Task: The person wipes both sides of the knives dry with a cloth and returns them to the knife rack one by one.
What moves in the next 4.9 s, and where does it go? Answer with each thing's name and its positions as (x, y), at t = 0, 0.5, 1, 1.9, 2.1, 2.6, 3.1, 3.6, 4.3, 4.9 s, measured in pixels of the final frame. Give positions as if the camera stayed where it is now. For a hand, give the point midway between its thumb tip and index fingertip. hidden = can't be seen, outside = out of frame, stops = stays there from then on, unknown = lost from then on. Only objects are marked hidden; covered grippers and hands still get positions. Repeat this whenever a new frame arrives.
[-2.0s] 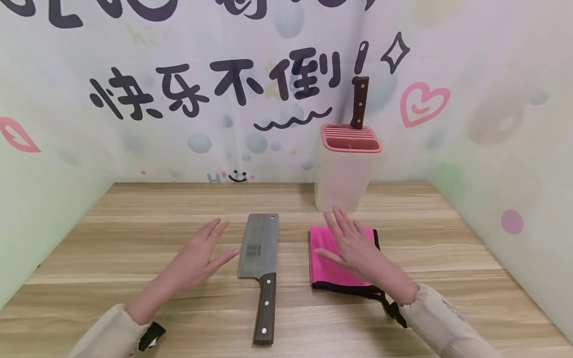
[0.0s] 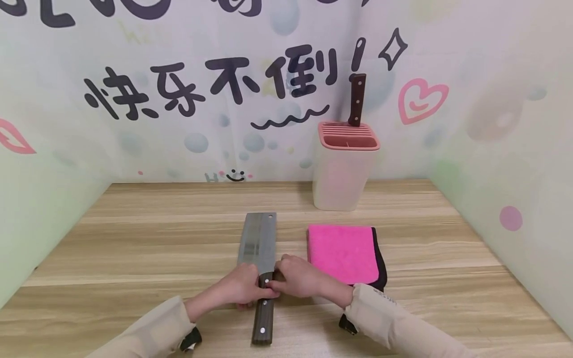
steel cleaver with dark wooden handle: (259, 262) (258, 261) (259, 259) (261, 255) (261, 254) (261, 252) (264, 240) (272, 232) (279, 218) (284, 217)
left hand: (266, 296) (265, 298) (262, 297) (271, 289) (272, 289) (274, 289) (280, 277) (287, 269) (288, 257) (291, 260)
right hand: (273, 282) (266, 282) (267, 272) (270, 269) (270, 269) (273, 268) (275, 257) (281, 252) (284, 233) (287, 230)

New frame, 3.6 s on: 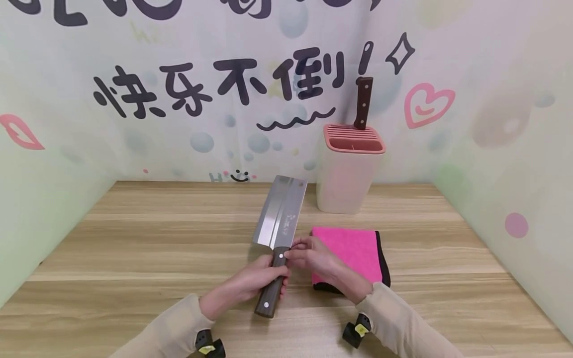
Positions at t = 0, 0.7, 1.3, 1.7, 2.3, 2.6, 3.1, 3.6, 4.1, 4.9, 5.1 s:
steel cleaver with dark wooden handle: (277, 233) (284, 219) (289, 218) (289, 219) (285, 217) (281, 217) (278, 217) (276, 219) (276, 222) stops
pink cloth with black trim: (348, 260) (348, 260) (348, 260) (348, 260) (348, 260) (348, 260) (348, 260) (347, 260) (347, 256) (344, 220) (339, 212)
left hand: (291, 270) (293, 258) (295, 261) (293, 261) (286, 256) (279, 254) (275, 255) (274, 256) (271, 260) stops
right hand: (285, 253) (288, 234) (291, 231) (291, 233) (292, 230) (306, 234) (324, 261) (335, 270) (336, 254) (345, 218) (337, 211)

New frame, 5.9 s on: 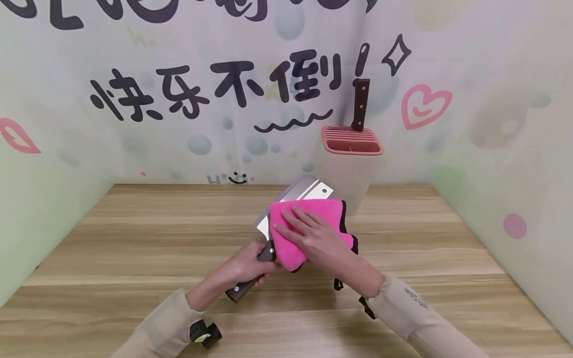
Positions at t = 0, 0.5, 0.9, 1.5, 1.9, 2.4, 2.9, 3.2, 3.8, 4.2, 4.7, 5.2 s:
pink cloth with black trim: (311, 230) (308, 230) (316, 223) (327, 209) (333, 207) (336, 207) (324, 217) (316, 222) (303, 228) (306, 226) (320, 218) (337, 214)
left hand: (278, 267) (276, 268) (272, 270) (267, 273) (265, 276) (267, 277) (270, 277) (270, 276) (274, 274) (273, 274) (269, 276) (262, 279)
right hand: (287, 236) (284, 235) (294, 223) (307, 208) (313, 206) (313, 207) (302, 220) (294, 226) (283, 240) (288, 239) (301, 225) (315, 215)

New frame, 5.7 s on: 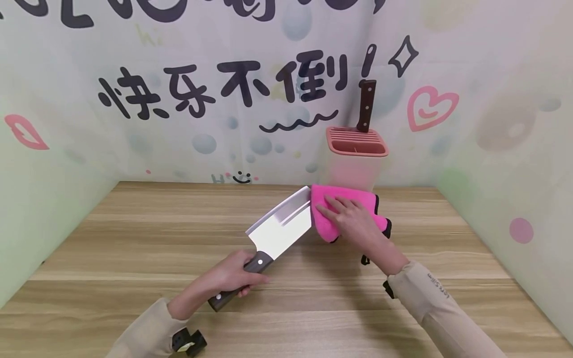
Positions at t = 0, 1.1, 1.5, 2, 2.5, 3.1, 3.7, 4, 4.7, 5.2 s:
pink cloth with black trim: (347, 213) (323, 228) (313, 231) (306, 234) (315, 228) (335, 218) (345, 215) (346, 217) (332, 222) (317, 231)
right hand: (325, 213) (303, 236) (295, 243) (289, 247) (297, 240) (314, 221) (322, 215) (322, 216) (309, 226) (295, 240)

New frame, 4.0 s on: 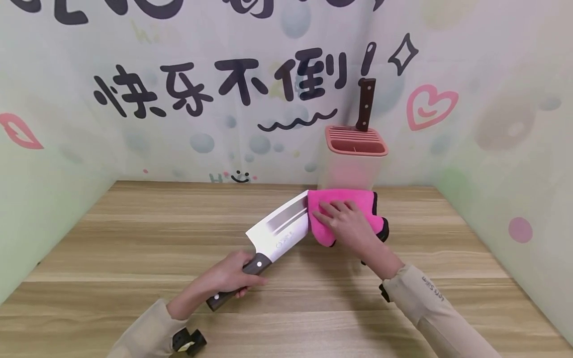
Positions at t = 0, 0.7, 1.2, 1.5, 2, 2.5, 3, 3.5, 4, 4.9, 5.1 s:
pink cloth with black trim: (346, 217) (331, 222) (316, 231) (306, 236) (301, 239) (305, 237) (322, 226) (334, 223) (342, 220) (343, 218) (339, 221)
right hand: (321, 216) (308, 226) (294, 240) (285, 246) (280, 253) (286, 249) (302, 233) (312, 224) (319, 220) (319, 220) (315, 223)

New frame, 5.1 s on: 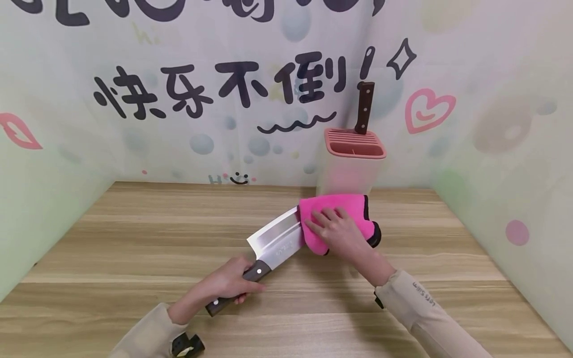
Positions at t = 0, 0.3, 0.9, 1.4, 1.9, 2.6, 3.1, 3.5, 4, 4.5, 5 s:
pink cloth with black trim: (338, 223) (328, 227) (314, 234) (305, 240) (299, 240) (308, 237) (321, 230) (332, 225) (340, 220) (342, 221) (336, 226)
right hand: (314, 224) (305, 230) (293, 242) (283, 250) (278, 252) (288, 245) (299, 233) (309, 223) (318, 219) (318, 219) (312, 226)

